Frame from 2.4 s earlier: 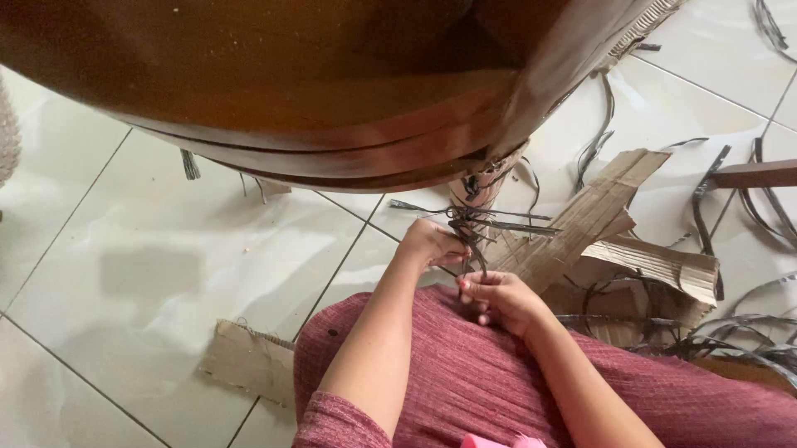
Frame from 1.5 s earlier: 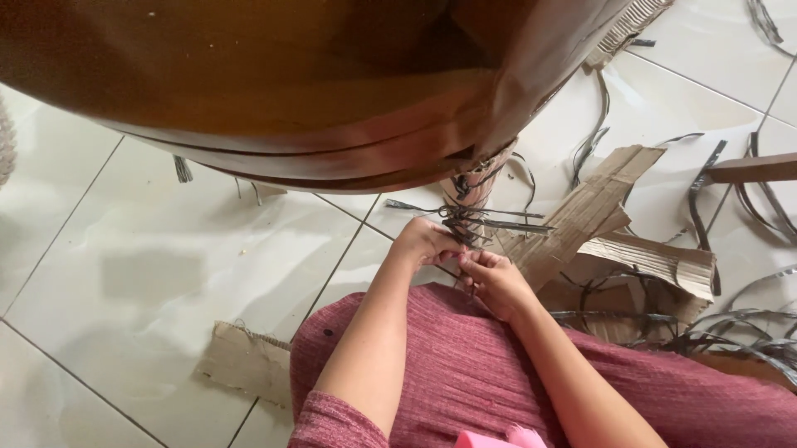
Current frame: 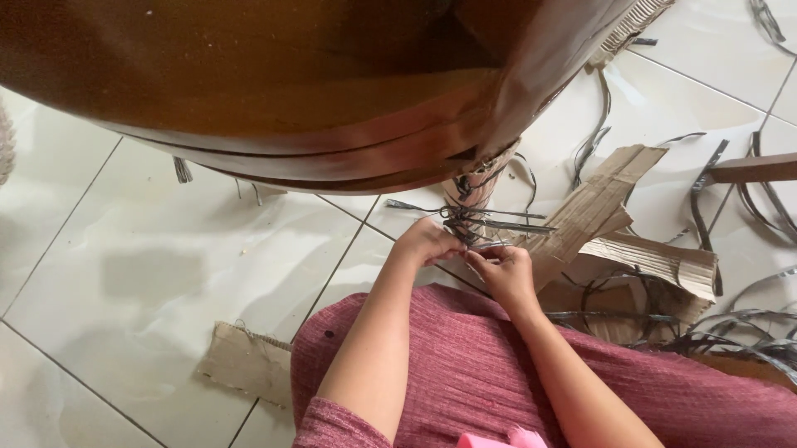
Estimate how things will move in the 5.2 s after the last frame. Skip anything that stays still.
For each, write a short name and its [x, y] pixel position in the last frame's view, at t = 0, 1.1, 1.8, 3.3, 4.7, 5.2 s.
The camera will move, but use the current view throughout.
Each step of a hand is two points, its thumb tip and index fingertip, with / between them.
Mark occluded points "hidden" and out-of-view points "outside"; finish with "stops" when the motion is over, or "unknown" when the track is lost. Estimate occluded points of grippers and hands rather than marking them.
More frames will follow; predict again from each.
left hand: [461, 248]/[456, 252] [455, 253]/[449, 255] [466, 254]/[459, 245] [457, 312]/[455, 311] [500, 284]/[491, 260] [558, 308]/[546, 301]
right hand: [464, 253]/[470, 250] [467, 252]/[476, 242] [474, 255]/[480, 240] [528, 316]/[525, 292] [509, 273]/[515, 253] [539, 315]/[526, 246]

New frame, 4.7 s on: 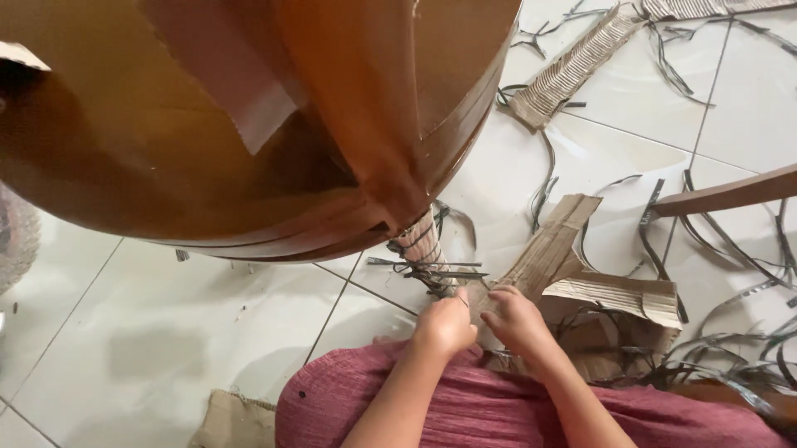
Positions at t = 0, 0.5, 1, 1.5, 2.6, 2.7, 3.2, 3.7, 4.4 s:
wide torn cardboard strip: [538, 261] [538, 261] [529, 263] [531, 267] [512, 257] [515, 248] [622, 248] [532, 252] [520, 254]
left hand: [468, 324]/[461, 303] [514, 341]/[506, 336] [484, 364]/[478, 354] [479, 355]/[469, 347] [491, 341]/[500, 302] [482, 339]/[502, 317] [501, 348]/[512, 328] [502, 363]/[508, 306] [538, 282]/[544, 275]
right hand: [484, 315]/[488, 295] [498, 349]/[482, 287] [499, 285]/[485, 270] [470, 297]/[453, 282] [532, 281]/[537, 282] [548, 274]/[547, 260] [652, 269]/[665, 267] [561, 280]/[561, 275] [558, 276]/[561, 241]

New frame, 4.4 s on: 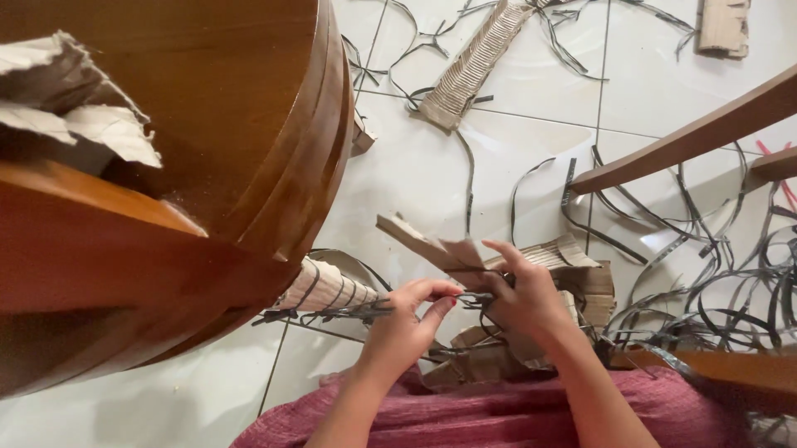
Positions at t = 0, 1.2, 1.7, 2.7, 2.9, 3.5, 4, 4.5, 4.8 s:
wide torn cardboard strip: [455, 259] [415, 258] [415, 258] [415, 258] [415, 258] [415, 258] [416, 257] [424, 262] [450, 248]
long corrugated cardboard strip: [554, 259] [554, 259] [554, 259] [554, 259] [554, 259] [554, 259] [554, 259] [468, 299] [465, 318]
curved black plastic string: [516, 193] [516, 193] [495, 187] [461, 264] [475, 234] [459, 250] [488, 325] hidden hidden
long black plastic string: [471, 187] [471, 187] [471, 187] [471, 187] [471, 187] [442, 205] [448, 266] [437, 236] [472, 296]
left hand: [456, 300]/[461, 291] [467, 340]/[464, 333] [472, 350]/[477, 331] [454, 345]/[442, 337] [459, 348]/[444, 333] [462, 352]/[447, 342] [444, 365]/[417, 324] [478, 348]/[446, 313] [500, 361]/[499, 329]
right hand: [486, 280]/[483, 244] [484, 267]/[495, 278] [484, 221]/[491, 228] [468, 284]/[475, 293] [472, 256]/[480, 260] [463, 267]/[459, 262] [517, 348]/[509, 347] [494, 314]/[488, 312] [514, 345]/[493, 329]

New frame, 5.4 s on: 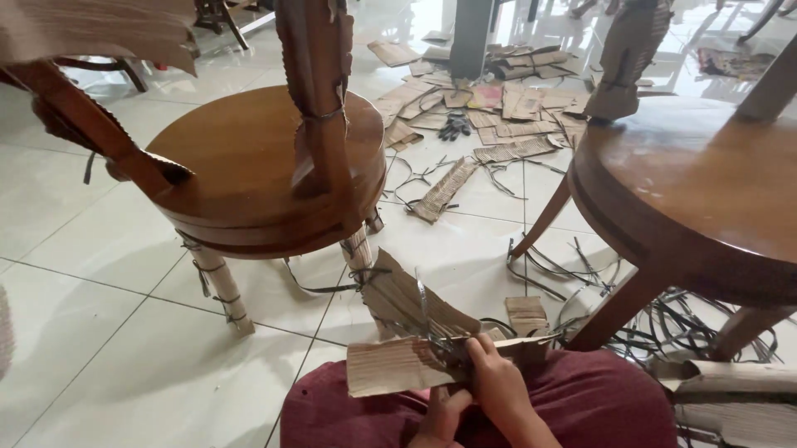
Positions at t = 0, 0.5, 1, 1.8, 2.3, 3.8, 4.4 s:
wide torn cardboard strip: [417, 305] [451, 338] [521, 353] [497, 319] [500, 296] stops
long corrugated cardboard strip: [436, 361] [484, 391] [534, 405] [520, 330] [531, 314] [629, 355] [640, 362]
long black plastic string: [426, 317] [456, 330] [515, 350] hidden hidden hidden hidden
left hand: [475, 402]/[480, 400] [506, 389]/[511, 390] [568, 412]/[578, 420] [556, 377]/[546, 370] [542, 332]/[532, 308] [537, 398]/[519, 388] [530, 409]/[521, 397]
right hand: [478, 371]/[469, 347] [524, 406]/[509, 371] [589, 432]/[573, 388] [545, 370]/[527, 342] [544, 354]/[526, 336] [636, 356]/[642, 350] [650, 356]/[656, 357]

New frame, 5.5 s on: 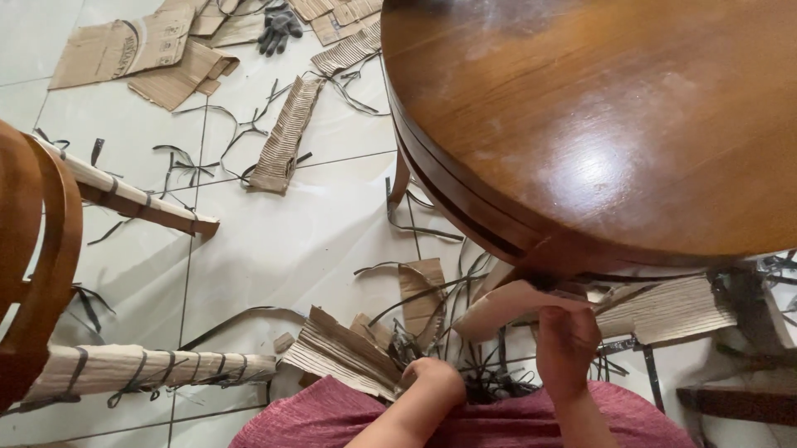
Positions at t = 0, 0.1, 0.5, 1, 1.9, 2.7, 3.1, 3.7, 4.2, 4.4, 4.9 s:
black plastic tying string: hidden hidden hidden [445, 356] [476, 335] [499, 357] [505, 343] [519, 323] [497, 271] [499, 269] [508, 288]
left hand: [466, 403]/[445, 383] [461, 392]/[448, 377] [466, 404]/[450, 390] [487, 436]/[474, 422] [476, 372]/[472, 336] [452, 355]/[456, 327] [451, 353]/[453, 327] [450, 351]/[450, 330] [473, 273]/[480, 250] [463, 265]/[477, 251] [476, 290]/[486, 286]
right hand: [551, 305]/[550, 301] [534, 307]/[541, 301] [534, 301]/[566, 315] [448, 369]/[451, 355] [486, 346]/[486, 354] [556, 338]/[537, 340] [555, 319]/[568, 312] [566, 288]/[568, 294] [563, 297]/[559, 311] [562, 304]/[559, 313] [560, 304]/[568, 300]

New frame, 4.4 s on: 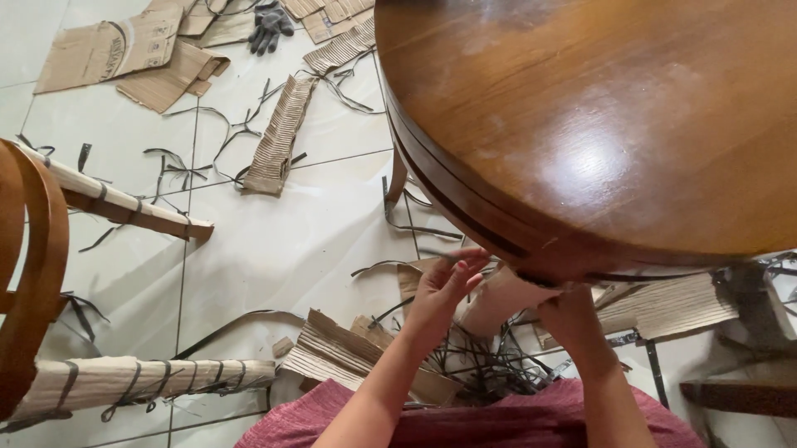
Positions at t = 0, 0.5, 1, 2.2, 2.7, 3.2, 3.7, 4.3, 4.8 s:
long corrugated cardboard strip: [504, 299] [508, 297] [529, 281] [510, 290] [533, 277] [534, 278] [527, 271] stops
black plastic tying string: [501, 265] [511, 284] [523, 297] [534, 307] [545, 295] [552, 298] [575, 301] [562, 307] [539, 319]
left hand: [464, 262]/[478, 247] [479, 287]/[489, 284] [519, 307]/[548, 316] [530, 349]/[556, 338] [523, 291]/[537, 288] [525, 298]/[536, 294] [533, 299]/[536, 288] [535, 307]/[553, 294] [535, 306]/[549, 305]
right hand: [564, 299]/[562, 308] [563, 300]/[571, 295] [565, 293]/[573, 296] [551, 365]/[551, 337] [567, 296]/[584, 295] [555, 292]/[570, 311] [585, 331]/[578, 313] [536, 348]/[540, 345] [539, 353]/[543, 334]

